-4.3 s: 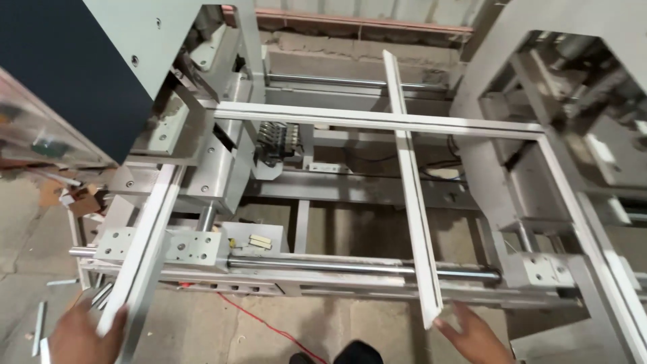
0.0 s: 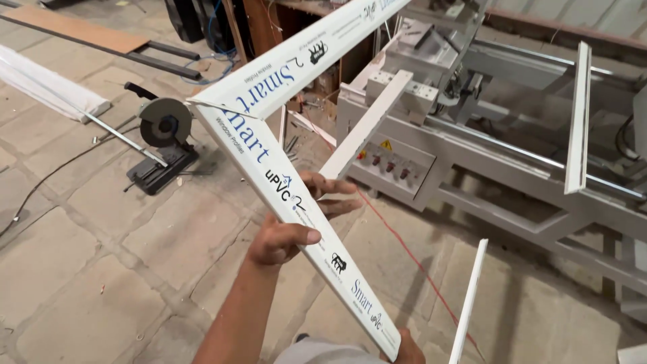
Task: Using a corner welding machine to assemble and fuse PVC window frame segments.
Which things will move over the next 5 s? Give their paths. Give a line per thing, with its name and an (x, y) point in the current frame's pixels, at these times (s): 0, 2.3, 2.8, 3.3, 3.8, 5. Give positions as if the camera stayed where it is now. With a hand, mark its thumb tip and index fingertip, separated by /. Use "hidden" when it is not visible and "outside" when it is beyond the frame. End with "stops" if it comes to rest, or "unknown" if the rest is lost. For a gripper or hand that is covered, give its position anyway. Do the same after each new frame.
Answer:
U-shaped white PVC window frame: (303, 217) hidden outside outside outside (598, 182)

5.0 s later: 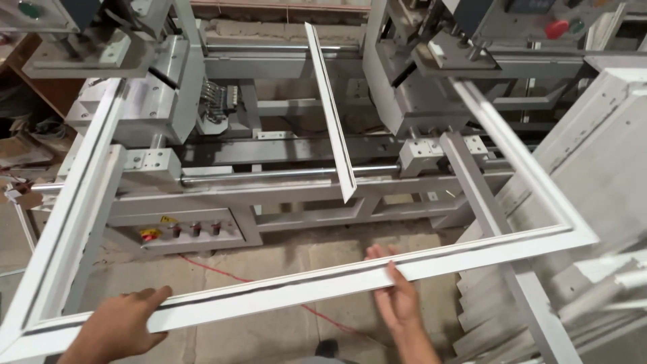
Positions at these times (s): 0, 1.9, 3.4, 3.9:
U-shaped white PVC window frame: (323, 285) (329, 128) stops
mitred white PVC profile: (330, 109) (337, 98) (314, 109) (313, 110)
left hand: (164, 330)/(172, 290) (259, 267)/(253, 267) (311, 162)/(317, 169) (316, 164)/(319, 174)
right hand: (395, 263)/(391, 247) (353, 157)/(336, 155) (319, 166)/(318, 172) (315, 177)/(316, 178)

